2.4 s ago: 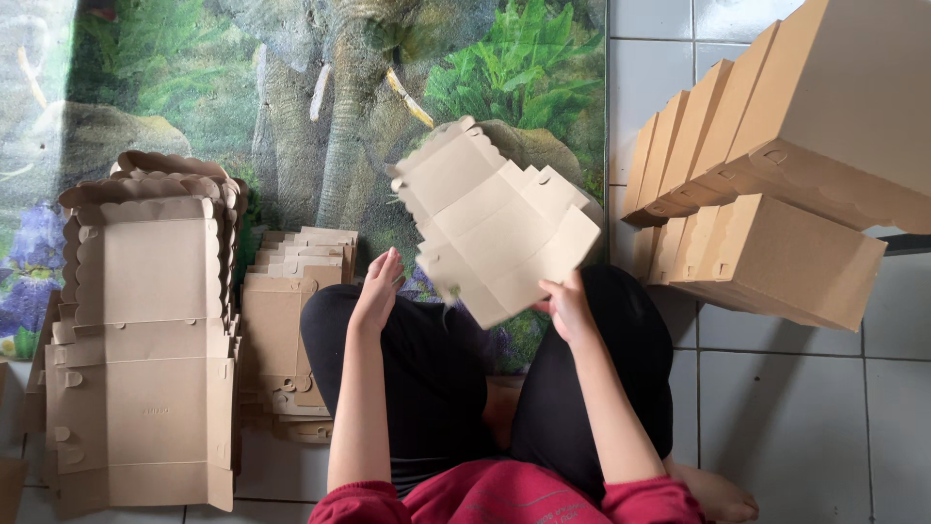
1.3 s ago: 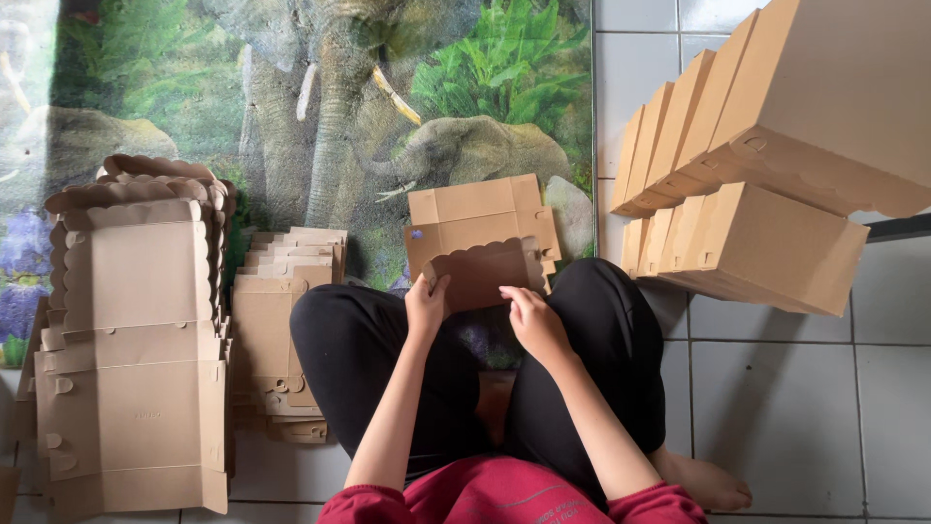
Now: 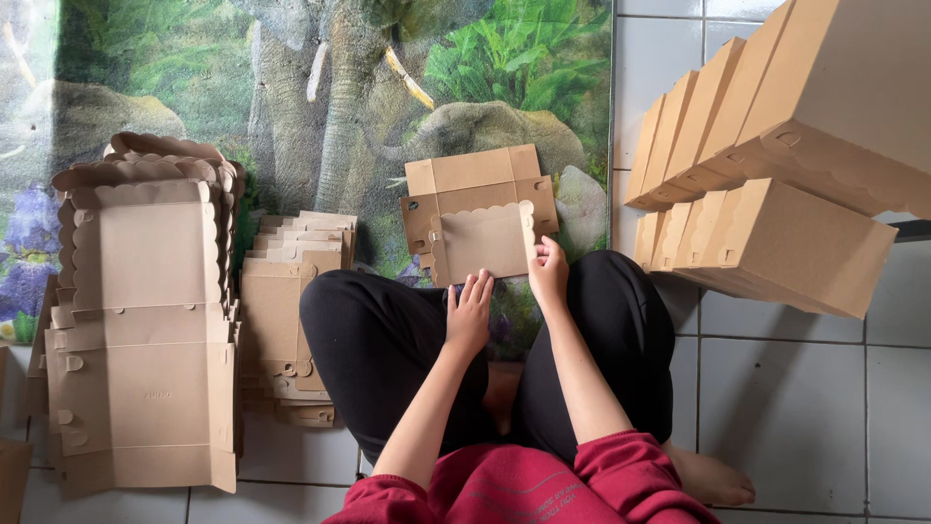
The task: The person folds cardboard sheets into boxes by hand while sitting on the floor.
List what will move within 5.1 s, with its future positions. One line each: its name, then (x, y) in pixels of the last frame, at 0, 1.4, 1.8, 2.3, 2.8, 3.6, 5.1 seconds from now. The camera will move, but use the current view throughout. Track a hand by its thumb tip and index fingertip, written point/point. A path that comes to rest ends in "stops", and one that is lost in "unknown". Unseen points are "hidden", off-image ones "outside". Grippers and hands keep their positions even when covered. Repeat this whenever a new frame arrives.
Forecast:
left hand: (481, 308)/(491, 276) (490, 315)/(488, 267) (508, 319)/(486, 263) (510, 322)/(481, 263) (511, 322)/(481, 262) (509, 323)/(482, 262) (483, 303)/(466, 268)
right hand: (541, 260)/(543, 237) (521, 299)/(515, 263) (525, 278)/(512, 238) (520, 311)/(511, 267) (523, 230)/(515, 196) (505, 271)/(505, 230) (489, 284)/(480, 245)

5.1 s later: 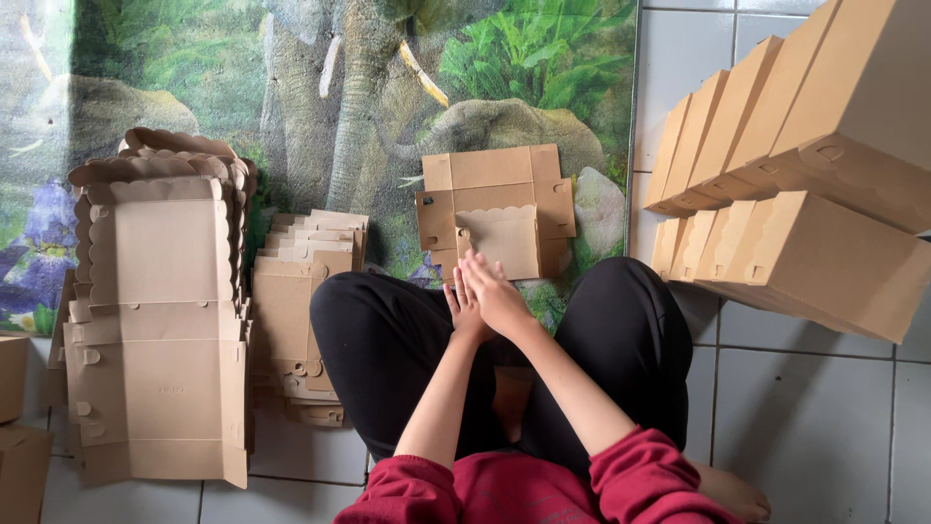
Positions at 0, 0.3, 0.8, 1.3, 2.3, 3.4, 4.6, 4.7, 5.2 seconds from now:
left hand: (497, 310)/(480, 274) (507, 308)/(477, 273) (506, 304)/(482, 274) (514, 312)/(473, 273) (492, 287)/(472, 257) (457, 258)/(449, 225) (476, 269)/(482, 233) stops
right hand: (503, 292)/(494, 252) (476, 274)/(457, 244) (456, 264)/(449, 246) (461, 258)/(451, 216) (541, 235)/(522, 197) (535, 256)/(525, 218) (502, 264)/(482, 230) (506, 265)/(485, 231) (517, 274)/(505, 231)

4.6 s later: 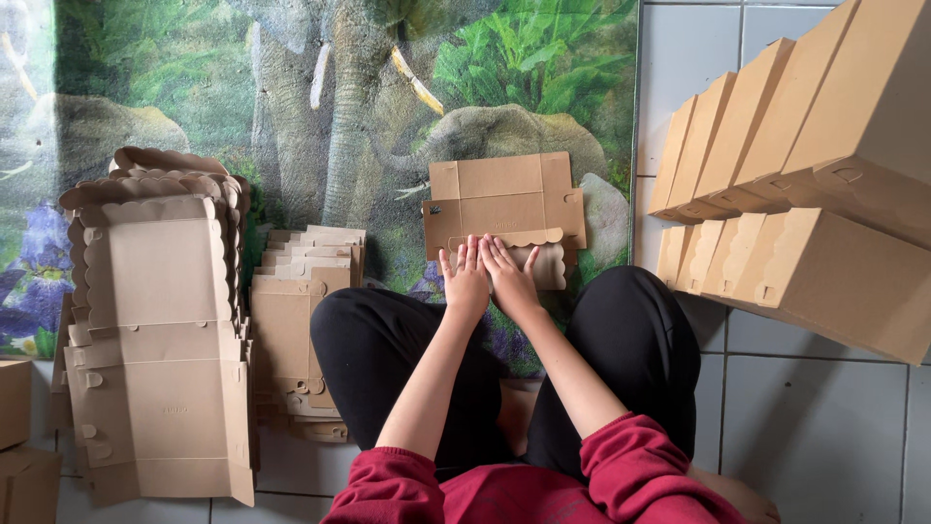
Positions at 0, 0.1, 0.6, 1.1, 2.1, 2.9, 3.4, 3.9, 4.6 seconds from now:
brown cardboard box blank with scalloped lid: (503, 218) (502, 220) (503, 220) (504, 221) (501, 223) (500, 228) (461, 232) (506, 206) (494, 192)
left hand: (476, 280)/(481, 243) (476, 280)/(481, 243) (475, 277)/(480, 244) (468, 278)/(481, 243) (468, 332)/(477, 284) (474, 330)/(476, 291) (477, 328)/(486, 336) (459, 318)/(471, 311) (457, 297)/(436, 281)
right hand: (502, 275)/(481, 241) (506, 276)/(484, 241) (518, 285)/(505, 241) (543, 281)/(539, 238) (504, 309)/(481, 264) (535, 295)/(551, 276) (554, 273)/(559, 283) (589, 178)/(609, 153) (575, 252)/(593, 226)

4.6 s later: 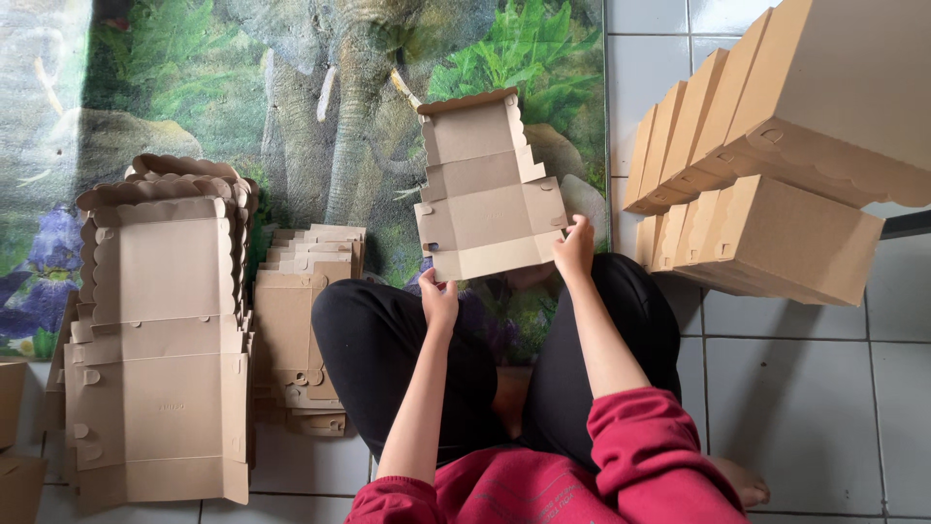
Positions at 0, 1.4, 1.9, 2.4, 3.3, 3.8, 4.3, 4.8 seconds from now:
left hand: (452, 285)/(432, 272) (486, 317)/(490, 280) (489, 318)/(497, 282) (490, 318)/(497, 280) (477, 307)/(491, 280) (483, 317)/(476, 289) (480, 316)/(485, 289) (480, 309)/(490, 282)
right hand: (560, 243)/(575, 219) (517, 314)/(509, 278) (519, 306)/(511, 267) (522, 307)/(511, 262) (523, 295)/(511, 248) (474, 295)/(443, 265) (474, 280)/(444, 274) (547, 254)/(554, 213)

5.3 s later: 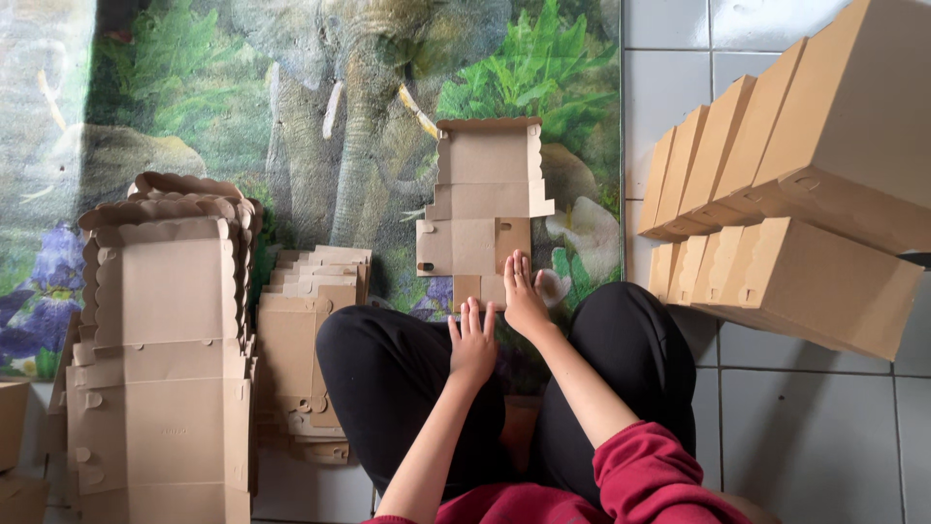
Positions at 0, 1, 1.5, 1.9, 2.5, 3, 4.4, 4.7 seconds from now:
brown cardboard box blank with scalloped lid: (487, 215) (482, 209) (479, 220) (484, 221) (485, 219) (485, 220) (507, 232) (506, 232)
left hand: (498, 344)/(493, 305) (519, 340)/(486, 301) (502, 350)/(495, 314) (414, 289)/(413, 273) (432, 278)/(429, 277) (437, 278)/(421, 278) (517, 337)/(508, 296) (519, 349)/(505, 303)
right hand: (511, 303)/(509, 260) (483, 290)/(498, 253) (494, 310)/(511, 280) (496, 315)/(514, 284) (498, 315)/(515, 284) (500, 318)/(514, 284) (511, 299)/(516, 290) (508, 296)/(508, 298)

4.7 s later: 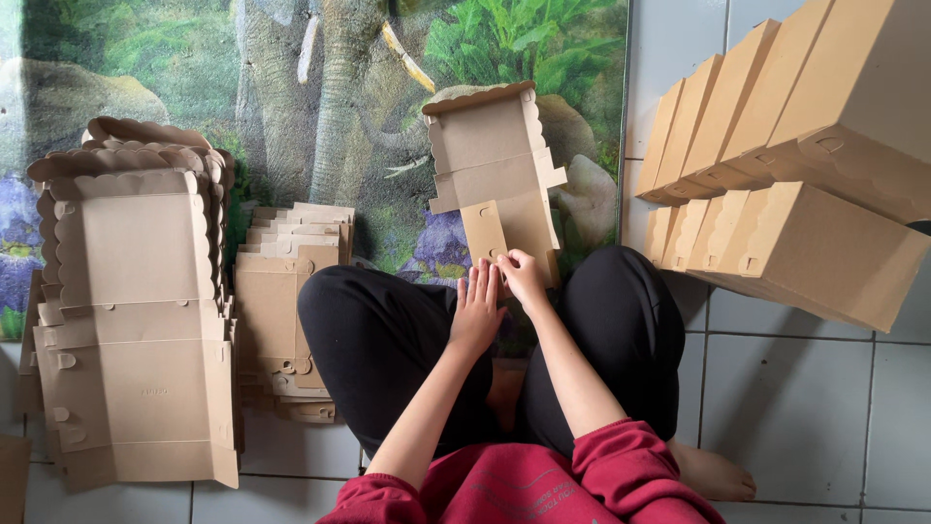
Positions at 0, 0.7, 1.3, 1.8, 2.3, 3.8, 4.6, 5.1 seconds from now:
left hand: (508, 313)/(496, 266) (514, 317)/(497, 289) (512, 316)/(491, 277) (510, 315)/(490, 269) (510, 316)/(490, 269) unknown
right hand: (498, 258)/(498, 260) (460, 266)/(460, 239) (444, 233)/(449, 207) (524, 217)/(513, 234) (538, 199)/(552, 187) (531, 214)/(529, 173) (471, 223)/(445, 195) (466, 222)/(451, 190)

